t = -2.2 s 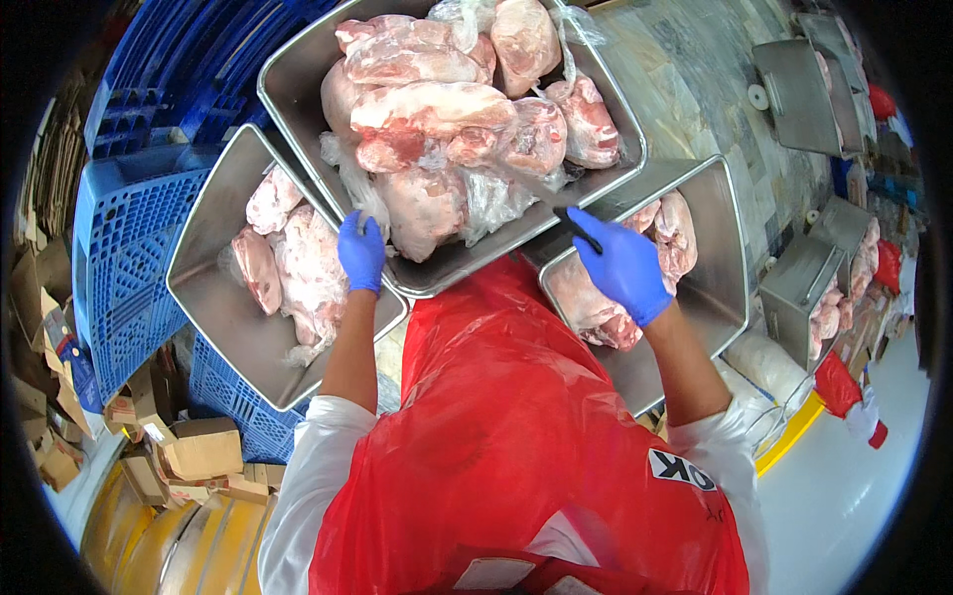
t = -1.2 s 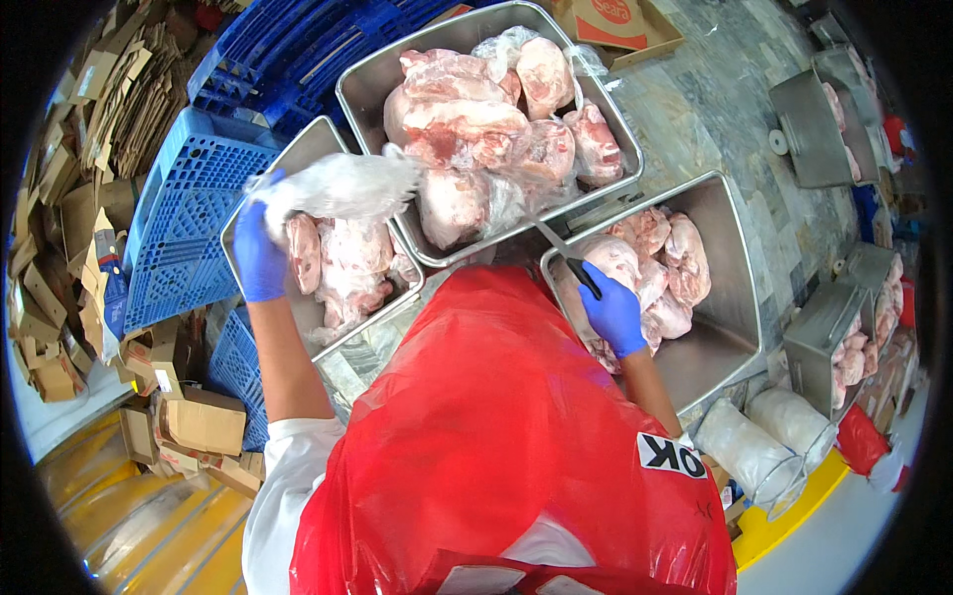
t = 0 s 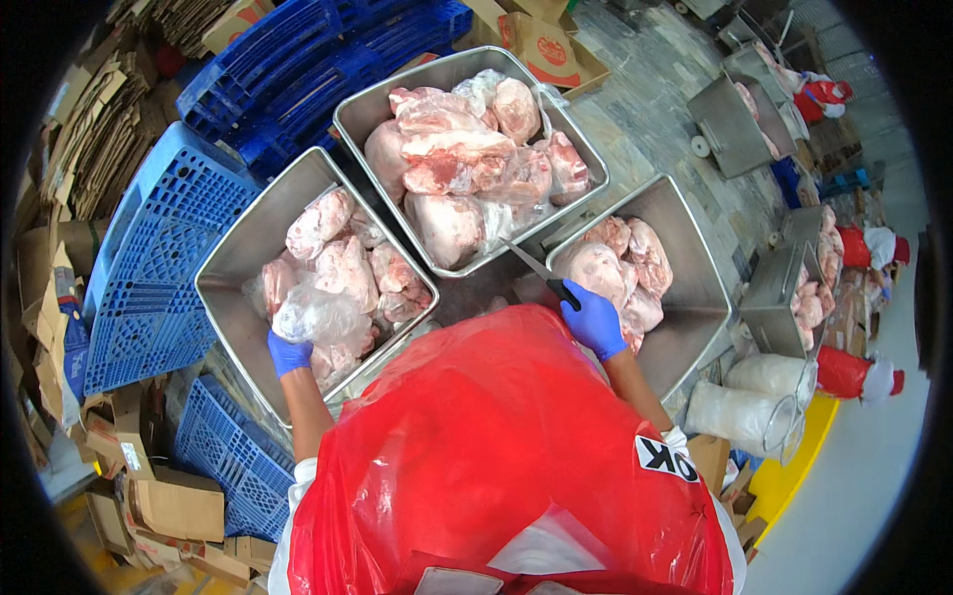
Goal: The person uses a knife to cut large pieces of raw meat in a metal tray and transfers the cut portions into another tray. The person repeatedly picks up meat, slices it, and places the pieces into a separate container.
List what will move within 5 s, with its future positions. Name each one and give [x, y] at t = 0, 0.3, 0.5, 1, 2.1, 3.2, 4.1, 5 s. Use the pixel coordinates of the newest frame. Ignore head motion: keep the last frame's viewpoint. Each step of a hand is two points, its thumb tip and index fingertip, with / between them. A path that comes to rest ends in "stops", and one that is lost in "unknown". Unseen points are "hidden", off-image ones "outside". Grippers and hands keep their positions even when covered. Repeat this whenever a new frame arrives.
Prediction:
black-handled knife: [543, 274] [543, 259] [544, 209] [473, 122] stops
crumpled clear plastic bag: [320, 317] [326, 322] [322, 322] [324, 346] [369, 261] [575, 291] [776, 434] hidden
left hand: [302, 316]/[299, 302] [312, 322]/[308, 307] [307, 326]/[301, 311] [308, 361]/[292, 345] [353, 273]/[341, 258] [573, 250]/[589, 251] [791, 396]/[773, 400] [372, 388]/[352, 392]
right hand: [566, 303]/[565, 283] [561, 282]/[561, 264] [555, 231]/[558, 218] [482, 138]/[479, 133] [441, 261]/[409, 193] [560, 328]/[605, 288] [768, 435]/[792, 443] [651, 366]/[645, 365]

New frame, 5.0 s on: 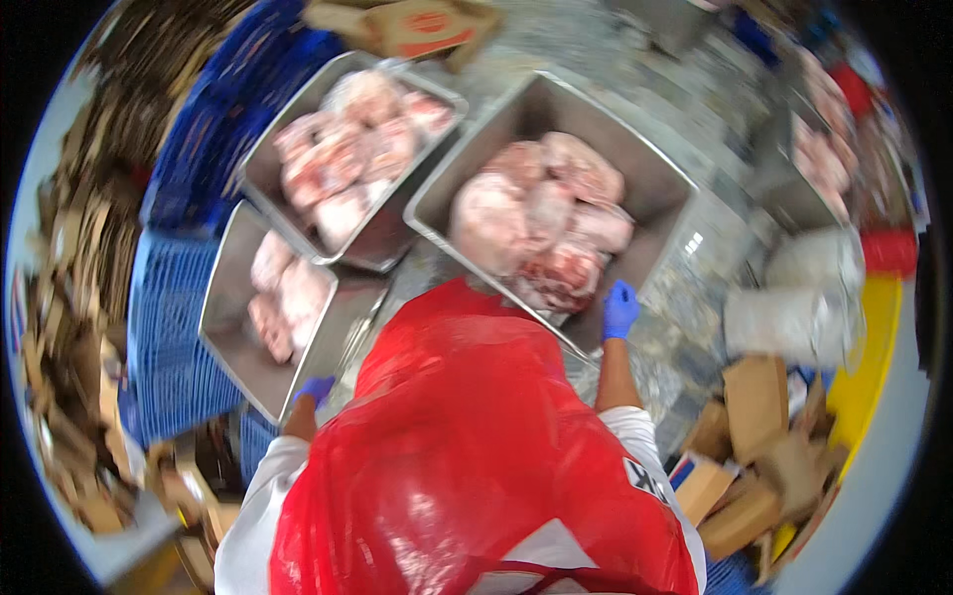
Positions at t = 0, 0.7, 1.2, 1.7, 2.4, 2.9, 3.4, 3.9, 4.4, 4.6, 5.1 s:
large raw meat cut with red end: [325, 168] [325, 168] [354, 180] [371, 205] [572, 217] [647, 219] [647, 219] [647, 219] [645, 216] [647, 221] [630, 197]
left hand: [341, 379]/[331, 387] [305, 223]/[306, 224] [306, 185]/[327, 190] [313, 193]/[330, 192] [423, 135]/[448, 143] [331, 326]/[331, 336] [325, 339]/[326, 349] [292, 342]/[291, 350] [294, 372]/[297, 384] [307, 355]/[307, 366] [307, 333]/[305, 341]
right hand: [615, 286]/[610, 287] [417, 186]/[422, 189] [379, 139]/[391, 145] [401, 159]/[404, 166] [633, 246]/[606, 246] [563, 318]/[566, 327] [581, 282]/[578, 292] [638, 260]/[647, 260] [647, 243]/[651, 242] [646, 247]/[651, 250] [629, 223]/[642, 227]

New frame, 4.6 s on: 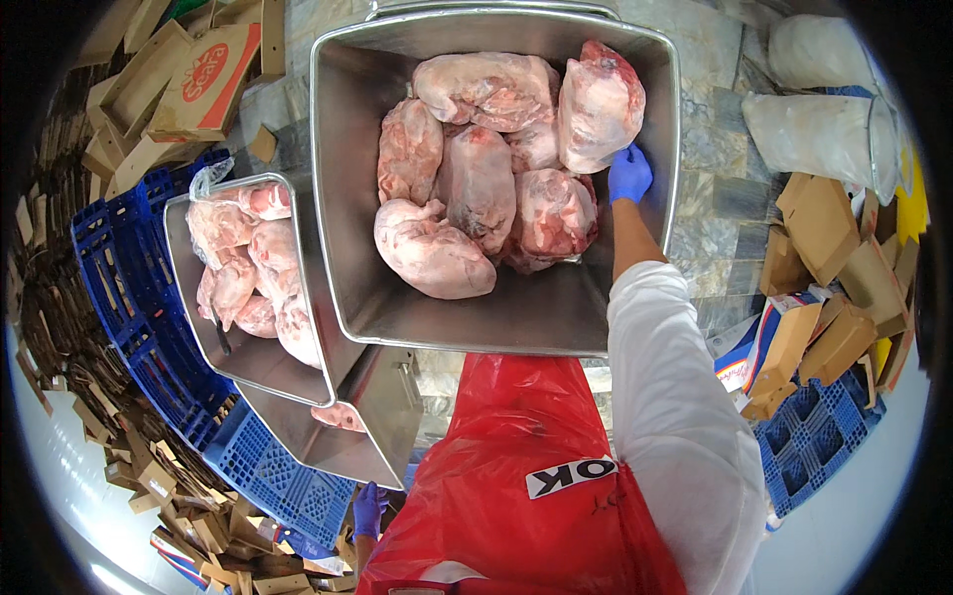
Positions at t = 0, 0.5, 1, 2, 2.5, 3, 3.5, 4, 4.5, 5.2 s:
large raw meat cut with red end: [600, 107] [561, 95] [550, 86] [552, 84] [550, 82] [552, 85] [552, 89] [560, 95] stops
white label: hidden [594, 123] [588, 98] [594, 110] [594, 109] [595, 104] [615, 94] [527, 269] [552, 167] [764, 330]
left hand: [375, 484]/[381, 485] [360, 471]/[364, 469] [350, 468]/[354, 466] [345, 470]/[350, 469] [345, 459]/[347, 458] [348, 466]/[351, 464] [369, 482]/[372, 479] [412, 487]/[414, 483] [467, 463]/[470, 457] [509, 405]/[514, 405]
right hand: [617, 146]/[624, 142] [580, 136]/[600, 129] [582, 98]/[586, 84] [587, 87]/[586, 82] [585, 83]/[583, 82] [584, 73]/[584, 71] [597, 102]/[610, 104] [542, 263]/[550, 254] [565, 160]/[568, 155] [762, 335]/[766, 332]

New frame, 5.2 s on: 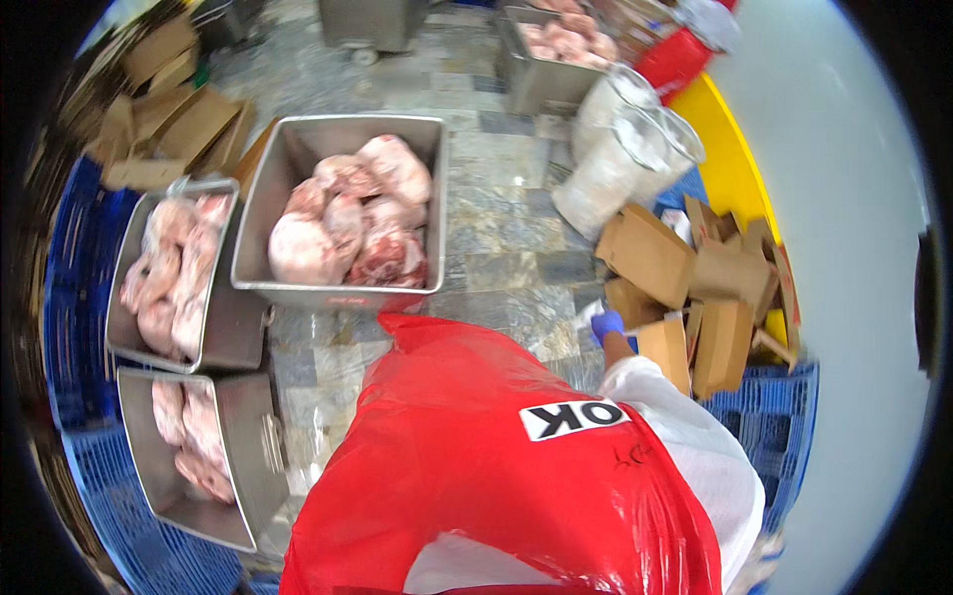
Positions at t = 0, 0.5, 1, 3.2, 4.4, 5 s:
white label: [590, 314] [591, 230] [579, 212] hidden hidden hidden
left hand: [357, 441]/[363, 448] [380, 382]/[385, 393] [402, 329]/[404, 341] [573, 372]/[576, 384] [477, 476]/[484, 475] [325, 462]/[340, 470]
right hand: [588, 317]/[595, 319] [601, 240]/[603, 243] [596, 207]/[598, 207] [628, 177]/[627, 176] [391, 215]/[390, 209] [433, 237]/[441, 237]

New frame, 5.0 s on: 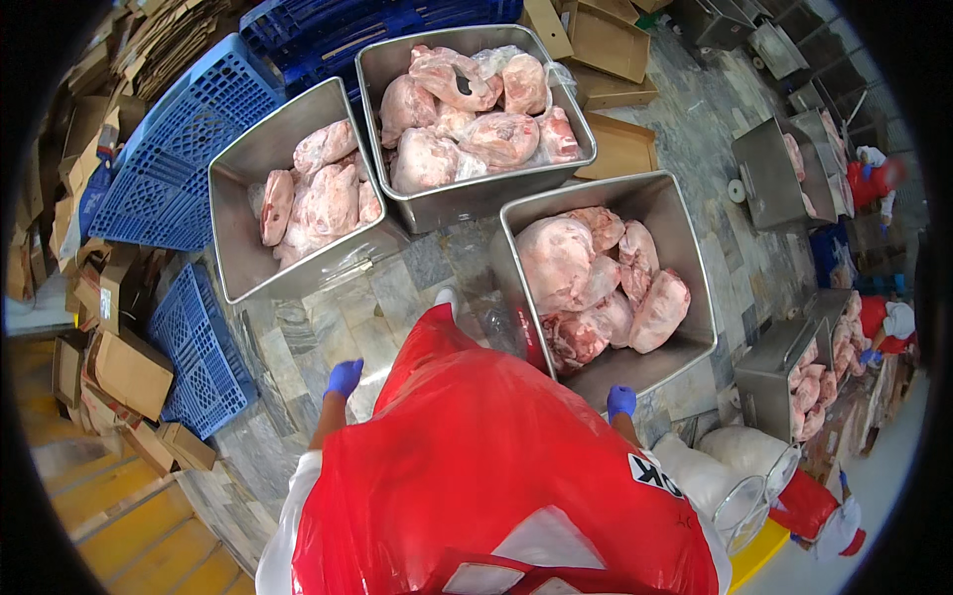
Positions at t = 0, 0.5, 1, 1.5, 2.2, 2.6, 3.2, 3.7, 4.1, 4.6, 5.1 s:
black-handled knife: [463, 85] [463, 85] [463, 85] [457, 77] [534, 132] [535, 153] [542, 182] [565, 174] [563, 178] [552, 160] [548, 132]
steel meat cart: [608, 283] [602, 288] [602, 246] stops
plastic-wrapped raw meat cut: [500, 140] [500, 140] [500, 140] [500, 140] [501, 144] [506, 153] [502, 149] [500, 145] [502, 142] [503, 156] [506, 162]
left hand: [357, 362]/[355, 374] [383, 206]/[379, 211] [411, 178]/[409, 180] [460, 154]/[454, 143] [471, 150]/[466, 152] [469, 153]/[470, 157] [482, 147]/[478, 159] [469, 141]/[462, 147] [485, 136]/[481, 137] [473, 142]/[471, 148] [475, 151]/[477, 151]
right hand: [609, 382]/[610, 386] [602, 355]/[605, 357] [555, 192]/[557, 191] [453, 108]/[465, 120] [542, 167]/[556, 171] [543, 193]/[558, 196] [543, 232]/[560, 234] [556, 230]/[565, 231] [546, 229]/[550, 235] [539, 206]/[542, 208] [540, 168]/[541, 171]

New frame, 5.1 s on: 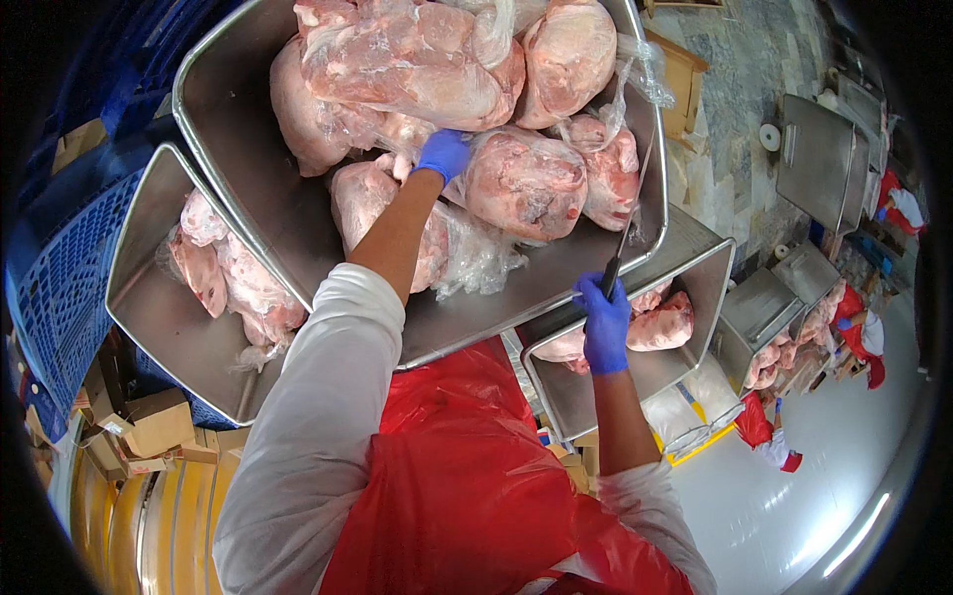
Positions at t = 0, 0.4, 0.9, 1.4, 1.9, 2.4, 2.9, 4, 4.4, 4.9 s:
black-handled knife: [618, 253] [619, 162] [594, 141] [596, 139] [599, 134] [611, 148] [608, 164] [609, 170] [552, 185] [550, 176]
plastic-wrapped raw meat cut: [521, 183] [528, 183] [510, 182] [511, 181] [519, 183] [519, 182] [535, 185] [509, 227] [429, 202] [427, 208]
left hand: [465, 141]/[466, 130] [480, 186]/[475, 154] [506, 228]/[512, 208] [449, 186]/[442, 170] [459, 136]/[453, 149] [456, 126]/[459, 135] [455, 124]/[468, 137] [428, 245]/[383, 231] [378, 193]/[324, 156] [448, 186]/[416, 145]
right hand: [586, 285]/[586, 279] [583, 201]/[587, 191] [568, 181]/[580, 163] [570, 183]/[580, 166] [581, 179]/[581, 166] [589, 184]/[586, 170] [584, 199]/[582, 188] [586, 217]/[577, 205] [508, 224]/[502, 206] [519, 223]/[511, 209]

